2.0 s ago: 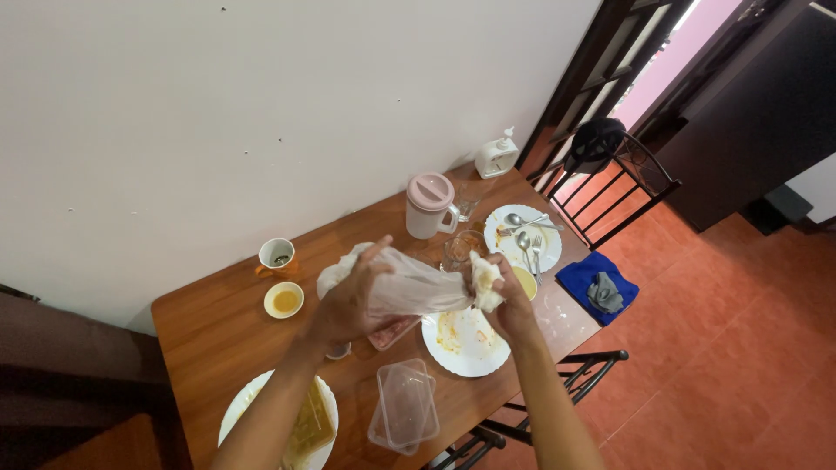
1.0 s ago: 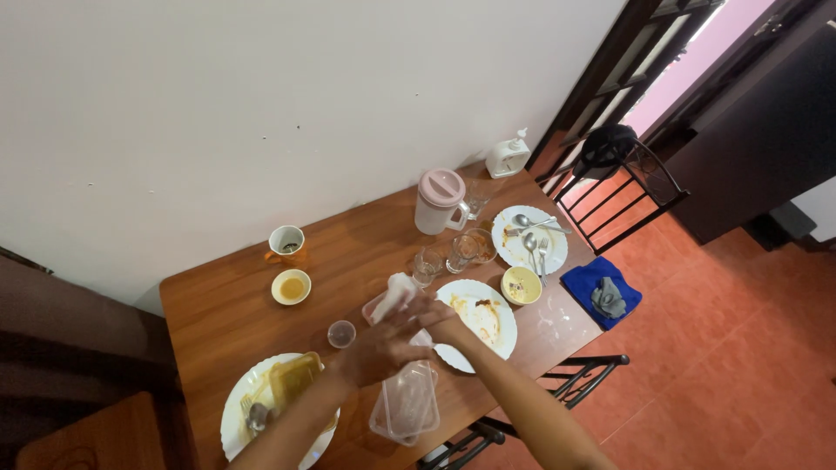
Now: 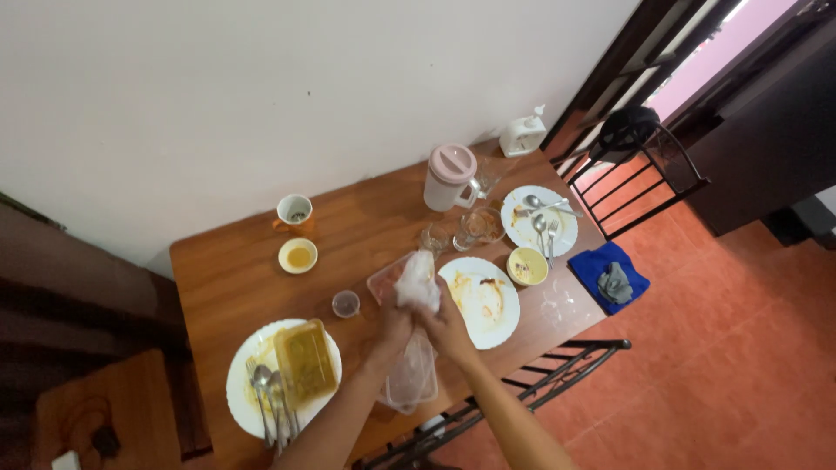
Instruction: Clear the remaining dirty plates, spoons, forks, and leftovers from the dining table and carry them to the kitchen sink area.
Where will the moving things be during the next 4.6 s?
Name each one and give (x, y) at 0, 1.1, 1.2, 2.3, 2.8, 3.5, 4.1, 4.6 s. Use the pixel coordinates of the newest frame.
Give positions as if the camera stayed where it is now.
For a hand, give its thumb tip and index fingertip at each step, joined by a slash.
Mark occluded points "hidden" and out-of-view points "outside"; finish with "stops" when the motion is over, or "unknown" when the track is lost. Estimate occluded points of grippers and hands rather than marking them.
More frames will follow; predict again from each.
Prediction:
thin white plastic bag: (418, 283) hidden hidden (248, 359) (255, 359) (255, 359) (255, 359) (274, 359)
white plate with yellow sauce: (283, 379) (283, 379) (283, 379) (283, 379) (283, 379) (283, 379) (295, 383) (301, 385)
yellow-stained rectangular container: (306, 362) (306, 362) (306, 362) (306, 362) (306, 362) (306, 362) (310, 366) (320, 370)
bunch of spoons and forks: (272, 398) (272, 398) (272, 398) (272, 398) (272, 398) (272, 398) (242, 417) (259, 414)
clear plastic container lid: (413, 371) (413, 371) (413, 371) (398, 368) (394, 368) (415, 369) stops
left hand: (420, 294)/(419, 275) (367, 281)/(395, 278) (370, 293)/(397, 281) (249, 357)/(235, 348) (296, 351)/(299, 326) (243, 395)/(220, 389) (255, 405)/(243, 397) (256, 404)/(246, 402)
right hand: (410, 307)/(426, 269) (388, 300)/(380, 289) (393, 294)/(384, 285) (416, 372)/(431, 366) (421, 384)/(425, 383) (372, 364)/(378, 354) (346, 355)/(349, 360) (345, 352)/(344, 370)

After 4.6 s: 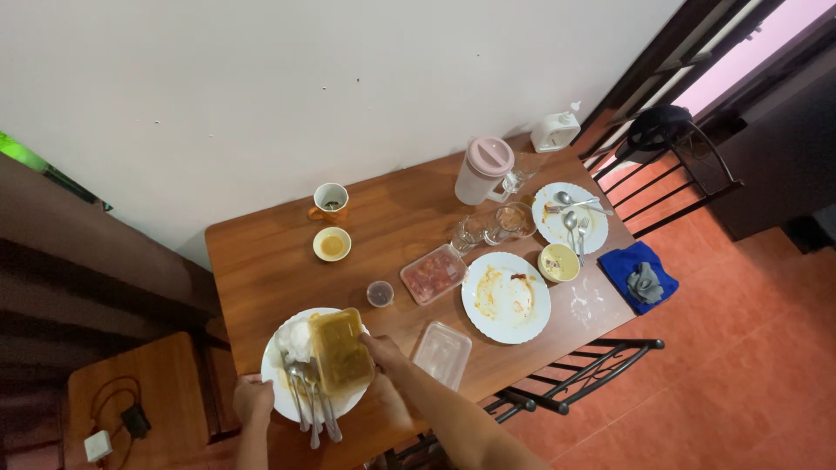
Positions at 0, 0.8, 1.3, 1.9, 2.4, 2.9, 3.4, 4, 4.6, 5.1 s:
thin white plastic bag: (295, 338) (351, 299) (544, 316) outside outside outside outside outside outside outside
white plate with yellow sauce: (316, 364) (358, 335) (518, 356) outside outside outside outside outside outside outside
yellow-stained rectangular container: (341, 351) (394, 327) (574, 383) outside outside outside outside outside outside outside
bunch of spoons and forks: (310, 393) (348, 365) (501, 375) outside outside outside outside outside outside outside
left hand: (269, 381)/(259, 378) (307, 329)/(301, 326) (444, 300)/(444, 292) (661, 390)/(658, 384) outside outside outside outside outside outside
right hand: (358, 335)/(356, 352) (415, 319)/(411, 328) (573, 376)/(542, 363) outside outside outside outside outside outside outside

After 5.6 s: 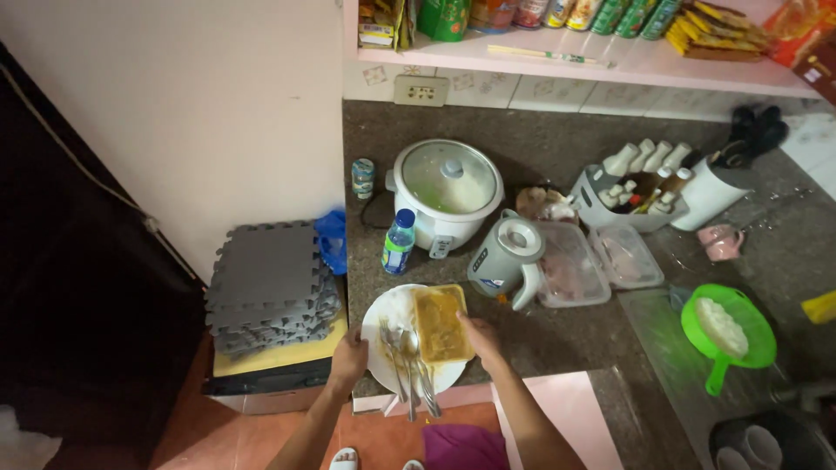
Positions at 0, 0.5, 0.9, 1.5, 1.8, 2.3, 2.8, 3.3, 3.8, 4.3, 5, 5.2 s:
thin white plastic bag: (397, 307) (412, 324) stops
white plate with yellow sauce: (414, 341) (441, 369) stops
yellow-stained rectangular container: (443, 324) (474, 352) stops
bunch of spoons and forks: (408, 366) (420, 378) stops
left hand: (365, 338)/(369, 330) (345, 349)/(342, 332) (207, 469)/(209, 441) outside unknown
right hand: (459, 313)/(458, 329) (463, 316)/(477, 304) (384, 333)/(380, 314) outside outside unknown

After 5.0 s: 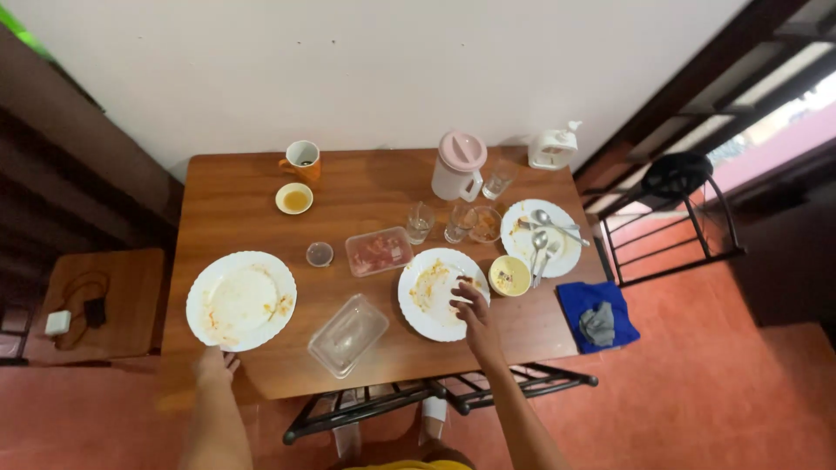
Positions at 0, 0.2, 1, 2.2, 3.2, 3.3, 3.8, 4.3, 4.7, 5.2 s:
white plate with orange smears: (242, 300) (241, 298) (328, 274) outside outside outside outside outside outside outside
left hand: (219, 334)/(222, 336) (228, 332)/(220, 328) (274, 303)/(275, 295) (741, 448)/outside outside outside outside outside outside outside
right hand: (461, 305)/(459, 285) (477, 319)/(474, 303) (403, 278)/(387, 270) outside outside outside outside outside outside outside

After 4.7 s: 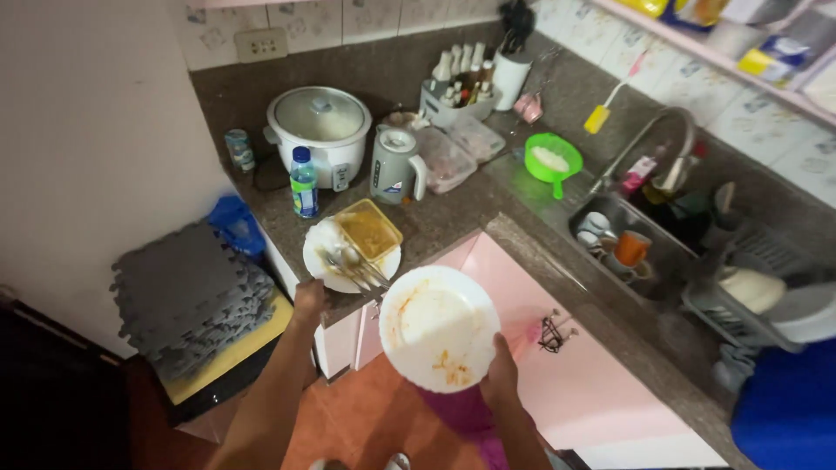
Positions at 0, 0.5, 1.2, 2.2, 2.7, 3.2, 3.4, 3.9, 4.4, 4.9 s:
thin white plastic bag: (324, 238) (329, 233) (333, 229) (333, 237) (332, 235) (336, 235) (336, 235) (447, 246) (502, 214) (490, 207)
white plate with yellow sauce: (351, 255) (355, 252) (359, 246) (354, 252) (354, 254) (353, 254) (357, 253) (461, 268) (514, 230) (510, 216)
yellow-stained rectangular container: (367, 231) (374, 225) (380, 216) (376, 229) (375, 229) (377, 231) (380, 228) (488, 251) (541, 219) (537, 200)
bunch of spoons and forks: (353, 268) (359, 269) (363, 264) (353, 274) (350, 272) (347, 272) (351, 271) (453, 287) (504, 242) (501, 227)
white plate with orange smears: (439, 328) (455, 298) (439, 271) hidden hidden hidden hidden hidden hidden hidden
left hand: (325, 275)/(329, 282) (323, 274)/(321, 273) (322, 270)/(319, 266) (318, 275)/(317, 274) (316, 270)/(321, 275) (306, 270)/(306, 264) (315, 277)/(314, 267) (418, 286)/(421, 272) (470, 237)/(475, 222) (465, 233)/(470, 221)
right hand: (499, 336)/(481, 329) (508, 308)/(493, 304) (481, 276)/(471, 271) (410, 247)/(394, 259) (407, 252)/(395, 260) (407, 241)/(397, 249) (398, 238)/(390, 246) (493, 273)/(486, 279) (554, 236)/(541, 238) (532, 232)/(529, 232)

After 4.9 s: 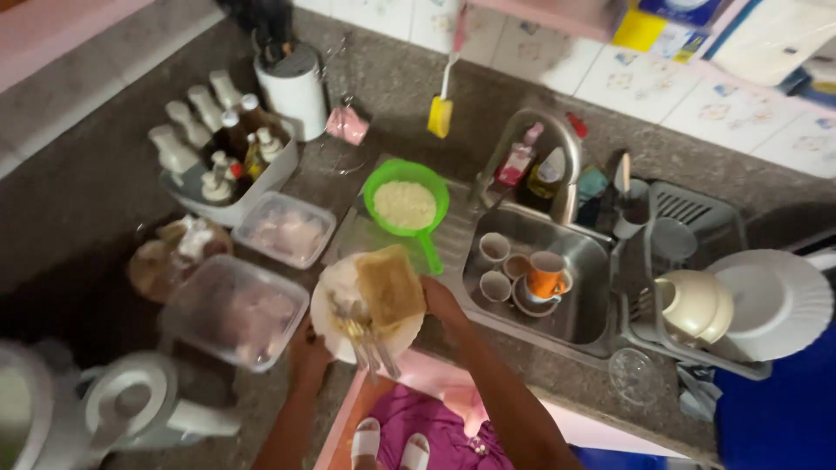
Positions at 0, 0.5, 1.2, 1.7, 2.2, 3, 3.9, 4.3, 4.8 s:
yellow-stained rectangular container: (389, 287) (395, 284) (398, 281) (396, 266) (396, 266) (396, 266) hidden hidden hidden
green strainer with rice: (406, 200) (412, 201) (411, 173) (411, 173) (411, 173) (411, 173) hidden hidden hidden
left hand: (323, 334)/(324, 312) (333, 339)/(321, 317) (333, 334)/(323, 317) (296, 317)/(311, 316) (292, 322)/(293, 316) (327, 336)/(313, 320) outside outside unknown
right hand: (407, 298)/(404, 293) (440, 245)/(452, 231) (458, 237)/(475, 219) (366, 277)/(369, 255) (305, 243)/(308, 221) (351, 268)/(358, 238) outside unknown

